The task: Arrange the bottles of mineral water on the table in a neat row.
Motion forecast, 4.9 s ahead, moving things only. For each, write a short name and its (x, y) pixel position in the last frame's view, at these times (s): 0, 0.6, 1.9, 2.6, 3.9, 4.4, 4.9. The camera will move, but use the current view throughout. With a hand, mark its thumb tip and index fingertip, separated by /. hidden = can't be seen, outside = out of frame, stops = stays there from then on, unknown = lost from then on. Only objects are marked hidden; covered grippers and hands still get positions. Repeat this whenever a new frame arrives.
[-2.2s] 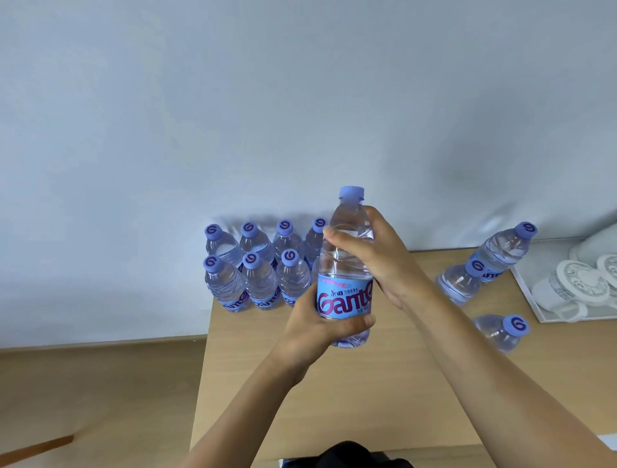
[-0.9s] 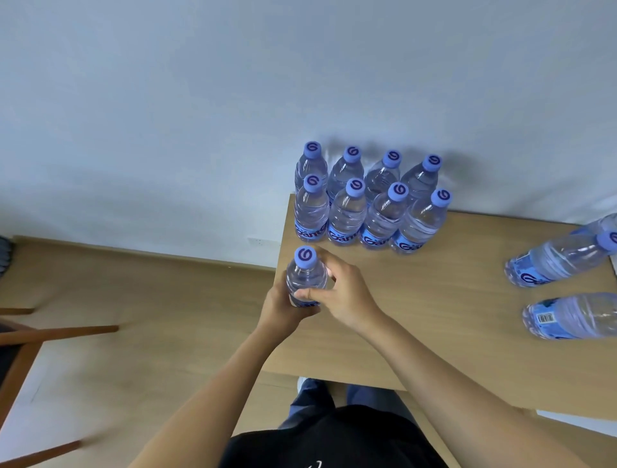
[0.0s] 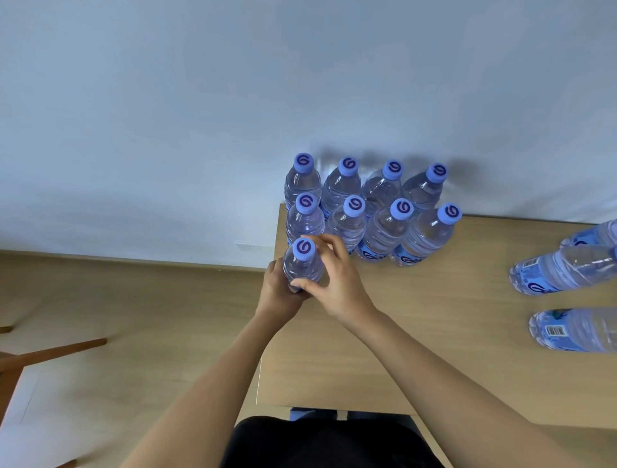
water bottle with blue cap and label: (578, 329) (578, 329) (578, 329) (595, 313) outside outside outside
left hand: (309, 291)/(299, 260) (316, 293)/(293, 258) (593, 361)/(575, 315) outside/(600, 309) outside outside outside
right hand: (293, 282)/(302, 239) (291, 282)/(309, 228) outside outside outside outside outside

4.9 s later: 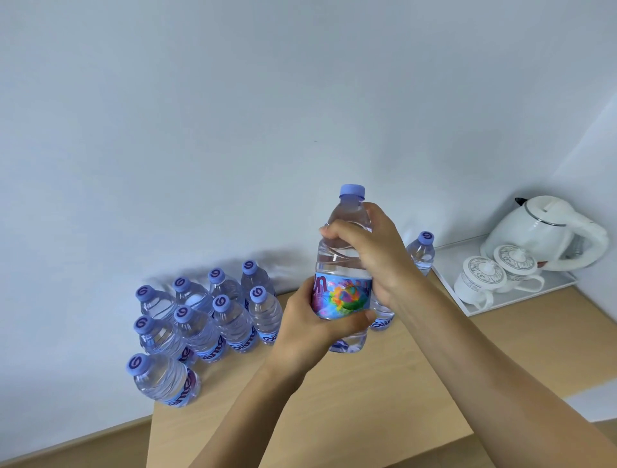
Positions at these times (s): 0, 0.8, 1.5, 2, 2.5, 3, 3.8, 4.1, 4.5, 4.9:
water bottle with blue cap and label: (344, 270) (335, 267) (333, 263) (326, 264) (312, 269) (279, 289) (206, 379) (199, 398) (201, 407) (202, 385)
left hand: (374, 321)/(351, 288) (365, 324)/(353, 291) (362, 323)/(342, 280) (359, 321)/(330, 282) (346, 334)/(321, 292) (314, 347)/(291, 313) (227, 427)/(211, 390) (222, 437)/(201, 393) (226, 434)/(202, 403) (223, 410)/(199, 389)
right hand: (322, 230)/(336, 217) (316, 232)/(320, 216) (318, 229)/(315, 206) (304, 231)/(317, 204) (291, 239)/(295, 216) (258, 262)/(263, 238) (190, 375)/(197, 348) (175, 417)/(186, 378) (179, 432)/(178, 394) (182, 409)/(188, 365)

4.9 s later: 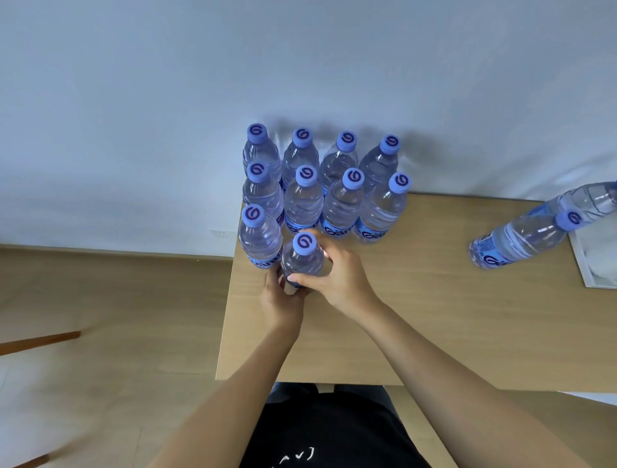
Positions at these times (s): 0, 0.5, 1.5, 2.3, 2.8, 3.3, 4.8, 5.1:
water bottle with blue cap and label: (302, 259) (303, 242) stops
water bottle with blue cap and label: (522, 239) (522, 239) (522, 239) (522, 239) (534, 240) (589, 233) (613, 213) outside
left hand: (309, 288)/(288, 260) (304, 273)/(286, 255) (346, 283)/(324, 271) (509, 259)/(495, 231) (497, 266)/(476, 241) (572, 283)/(550, 230) outside/(579, 232) outside/(603, 243)
right hand: (289, 277)/(300, 235) (290, 256)/(303, 217) (368, 258)/(390, 210) (559, 222)/(581, 191) (524, 227)/(532, 218) outside outside outside

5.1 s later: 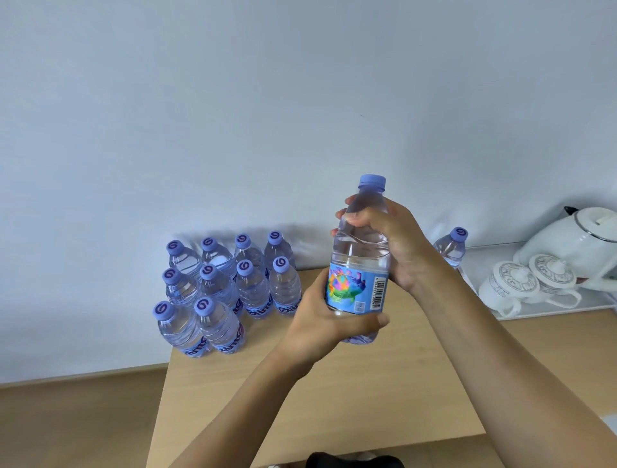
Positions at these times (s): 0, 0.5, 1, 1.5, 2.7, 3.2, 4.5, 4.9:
water bottle with blue cap and label: (361, 261) (358, 258) (354, 247) (358, 257) (343, 258) (319, 265) (262, 349) (257, 344)
left hand: (384, 324)/(362, 285) (387, 319)/(356, 276) (378, 309)/(353, 272) (385, 327)/(359, 278) (371, 321)/(344, 281) (347, 330)/(331, 299) (281, 380)/(257, 346) (270, 366)/(249, 342)
right hand: (346, 221)/(346, 208) (341, 220)/(348, 211) (342, 204)/(351, 198) (347, 220)/(352, 206) (329, 227)/(337, 212) (302, 237)/(303, 213) (249, 359)/(258, 335) (245, 354)/(251, 319)

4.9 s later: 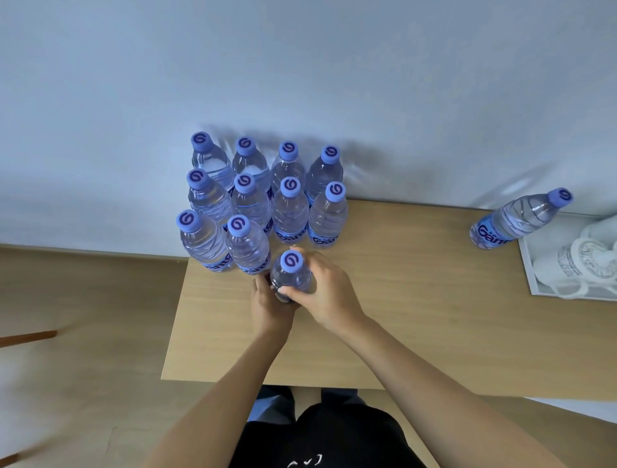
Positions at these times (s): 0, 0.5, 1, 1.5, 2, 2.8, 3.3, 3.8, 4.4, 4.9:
water bottle with blue cap and label: (290, 275) (289, 248) stops
water bottle with blue cap and label: (518, 219) (518, 219) (518, 219) (518, 219) (518, 219) (518, 218) (506, 236) (484, 232) (483, 243) (477, 239)
left hand: (297, 297)/(277, 269) (290, 269)/(273, 264) (298, 288)/(276, 277) (350, 301)/(339, 279) (459, 275)/(445, 250) (500, 251)/(483, 225) (523, 271)/(492, 233) (514, 279)/(491, 262) (530, 306)/(487, 269) (521, 301)/(487, 269)
right hand: (281, 287)/(290, 250) (280, 258)/(290, 223) (283, 261)/(305, 219) (392, 268)/(415, 250) (521, 251)/(550, 238) (512, 213)/(535, 197) (537, 227)/(519, 214) (510, 202)/(499, 188) (507, 202)/(503, 179) (494, 193)/(498, 178)

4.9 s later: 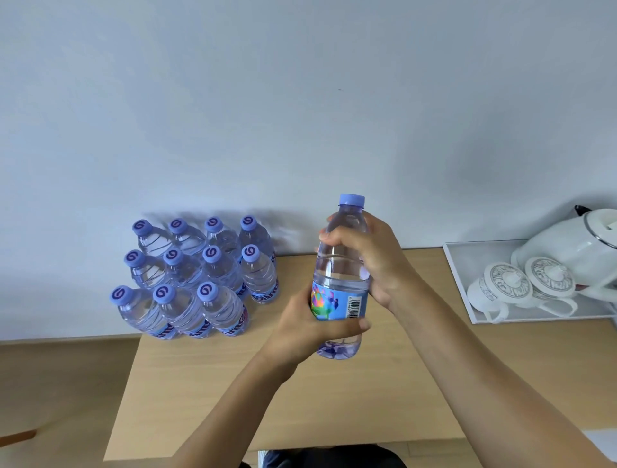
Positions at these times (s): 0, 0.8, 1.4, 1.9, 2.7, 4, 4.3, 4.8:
water bottle with blue cap and label: (342, 278) (330, 277) (327, 276) (326, 270) (318, 266) (274, 313) (270, 327) (267, 332)
left hand: (367, 327)/(349, 303) (349, 332)/(342, 300) (350, 326)/(343, 295) (357, 315)/(336, 285) (343, 326)/(321, 284) (292, 356)/(271, 321) (283, 363)/(265, 328) (283, 351)/(259, 321)
right hand: (323, 241)/(328, 229) (312, 236)/(310, 219) (302, 242)/(306, 219) (297, 238)/(311, 215) (295, 226)/(301, 213) (252, 314)/(262, 298) (249, 336)/(259, 316) (250, 346)/(256, 307)

